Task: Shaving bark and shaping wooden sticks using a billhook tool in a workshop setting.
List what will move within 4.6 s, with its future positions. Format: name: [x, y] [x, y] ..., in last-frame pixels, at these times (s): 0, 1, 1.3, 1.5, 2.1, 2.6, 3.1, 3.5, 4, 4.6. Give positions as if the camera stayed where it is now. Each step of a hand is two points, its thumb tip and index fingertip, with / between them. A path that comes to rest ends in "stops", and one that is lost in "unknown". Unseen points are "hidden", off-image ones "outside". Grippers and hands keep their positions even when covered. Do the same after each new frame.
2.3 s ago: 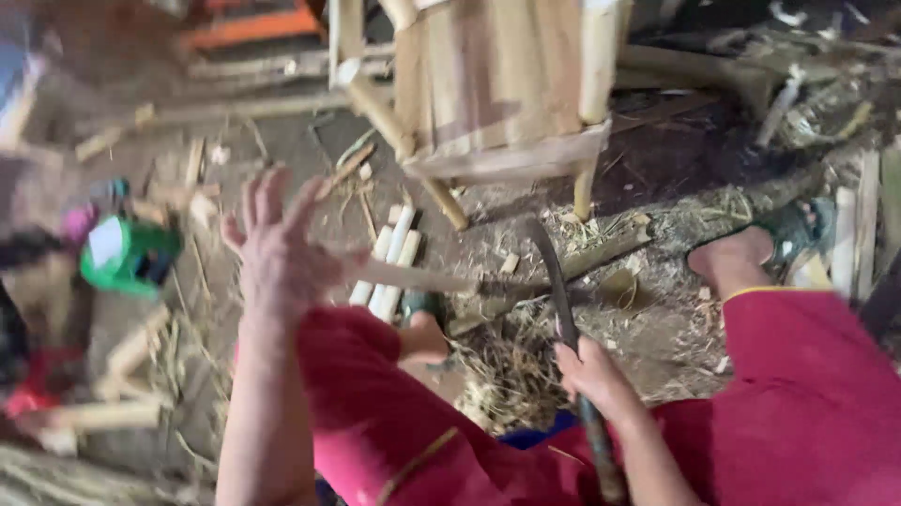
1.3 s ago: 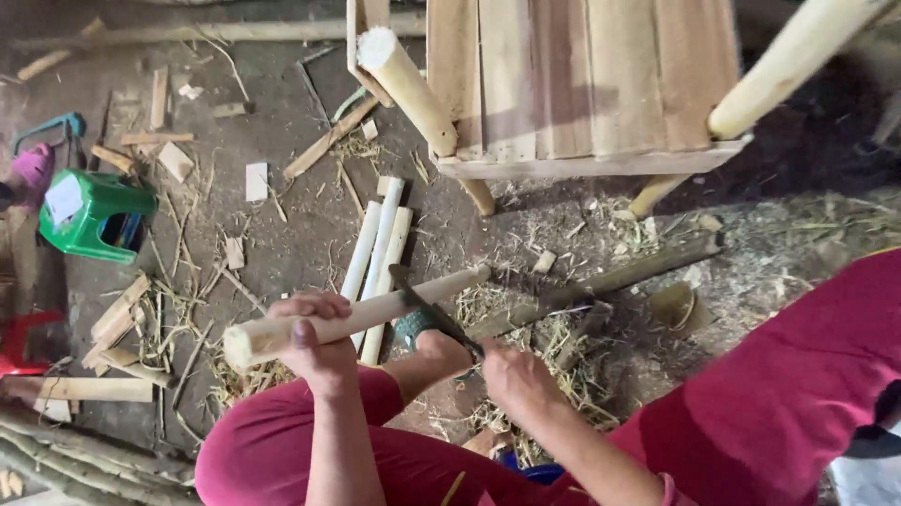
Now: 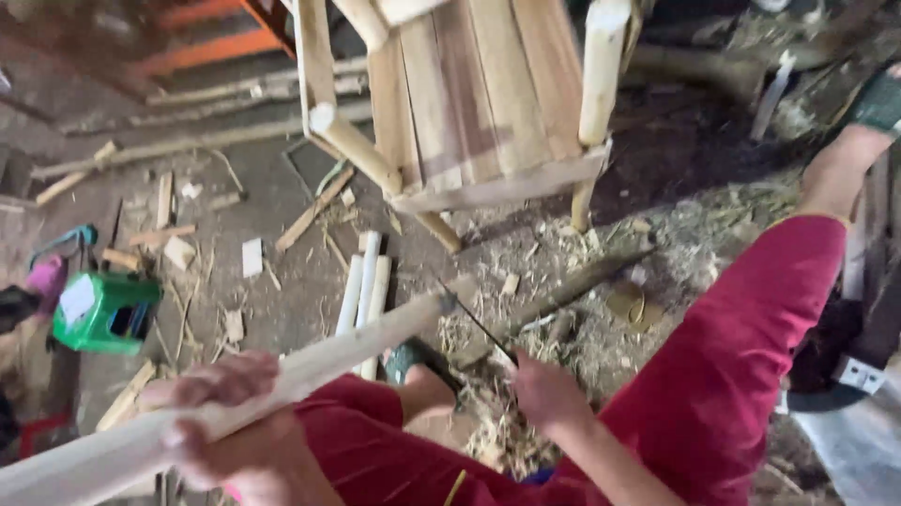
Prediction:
long peeled wooden stick: [289, 382] [299, 394] [308, 404] [295, 396] [289, 401] [306, 370] [381, 342] [399, 339] [400, 329] [405, 318]
dark curved billhook: [493, 342] [508, 370] [467, 350] [479, 341] [489, 322] [588, 297] [561, 332] [546, 355] [496, 348] [490, 337]
left hand: [170, 421]/[191, 396] [197, 441]/[205, 422] [200, 487]/[206, 461] [162, 481]/[176, 451] [124, 484]/[145, 453] [303, 347]/[309, 347] [396, 325]/[390, 325] [421, 318]/[397, 317] [352, 327]/[331, 303] [352, 334]/[340, 295]
right hand: [511, 378]/[488, 345] [521, 391]/[519, 374] [502, 391]/[496, 382] [509, 379]/[506, 362] [522, 380]/[521, 352] [593, 343]/[596, 350] [571, 371]/[575, 373] [562, 385]/[559, 381] [528, 397]/[520, 385] [511, 377]/[507, 382]

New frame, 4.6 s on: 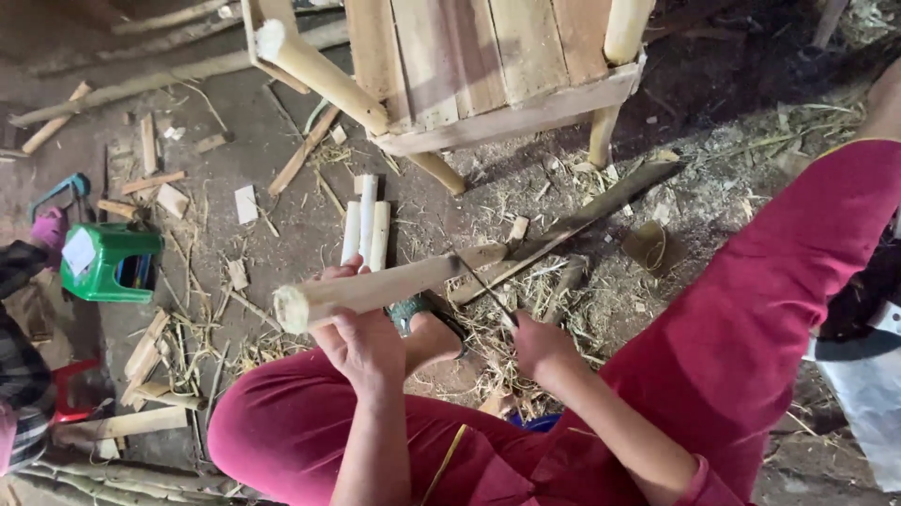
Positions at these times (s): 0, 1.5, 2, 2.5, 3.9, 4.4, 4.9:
dark curved billhook: [490, 294] [458, 317] [463, 310] [395, 338] [455, 305] [478, 290] [442, 298]
left hand: [327, 311]/[312, 268] [294, 317]/[308, 308] [273, 309]/[289, 302] [277, 304]/[286, 291] [263, 309]/[281, 294] [241, 295]/[260, 286] [280, 291]/[267, 283]
right hand: [514, 334]/[511, 339] [503, 358]/[493, 336] [493, 348]/[492, 337] [470, 378]/[459, 346] [491, 345]/[487, 324] [506, 334]/[498, 311] [472, 341]/[479, 322]

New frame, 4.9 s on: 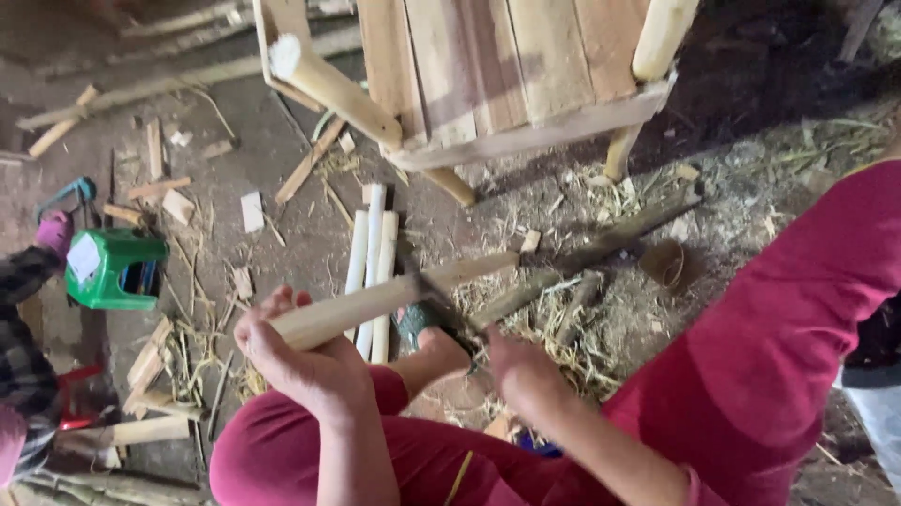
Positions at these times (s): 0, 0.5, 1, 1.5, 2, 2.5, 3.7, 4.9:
dark curved billhook: [450, 309] [427, 312] [404, 333] [428, 309] [446, 318] [429, 304] [443, 302] [468, 292]
left hand: [280, 313]/[265, 306] [252, 339]/[273, 308] [256, 346]/[279, 316] [266, 339]/[282, 310] [325, 304]/[317, 294] [328, 305]/[317, 288] [354, 315]/[339, 295] [325, 290]/[323, 295]
right hand: [481, 356]/[488, 336] [487, 380]/[470, 336] [478, 369]/[468, 331] [475, 349]/[469, 315] [493, 359]/[489, 338] [481, 368]/[470, 321] [492, 348]/[477, 313] [497, 334]/[493, 332]

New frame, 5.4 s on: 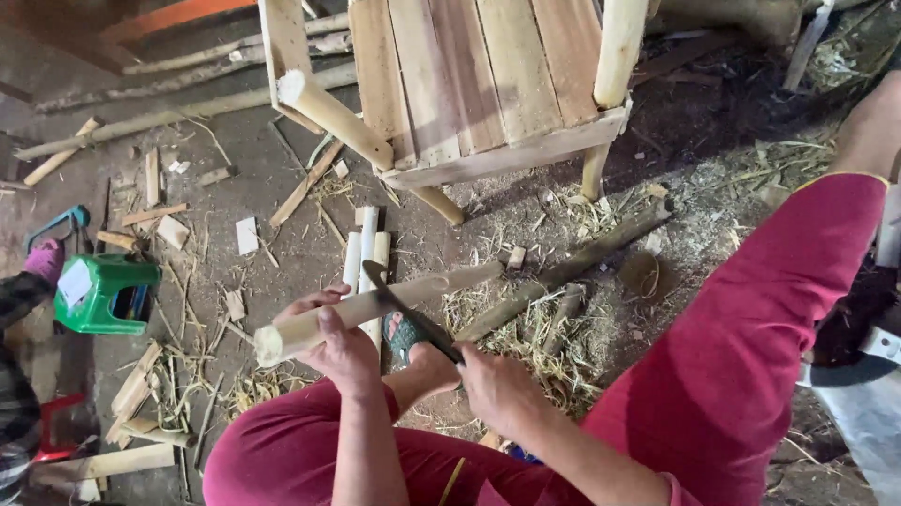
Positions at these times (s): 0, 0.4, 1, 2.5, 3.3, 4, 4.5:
long peeled wooden stick: [374, 305] [379, 296] [380, 311] [366, 317] [364, 309] [363, 326] [374, 315]
dark curved billhook: [420, 320] [447, 302] [418, 325] [430, 328] [424, 328] [484, 321] [462, 332]
left hand: [325, 305]/[310, 299] [324, 295]/[303, 291] [338, 320]/[316, 321] [286, 335]/[278, 329] [266, 345]/[261, 335] [270, 329]/[246, 335] [291, 328]/[261, 308]
right hand: [478, 365]/[466, 346] [479, 355]/[478, 358] [477, 370]/[464, 360] [479, 376]/[476, 350] [473, 373]/[464, 344] [500, 355]/[500, 351] [466, 383]/[479, 346]

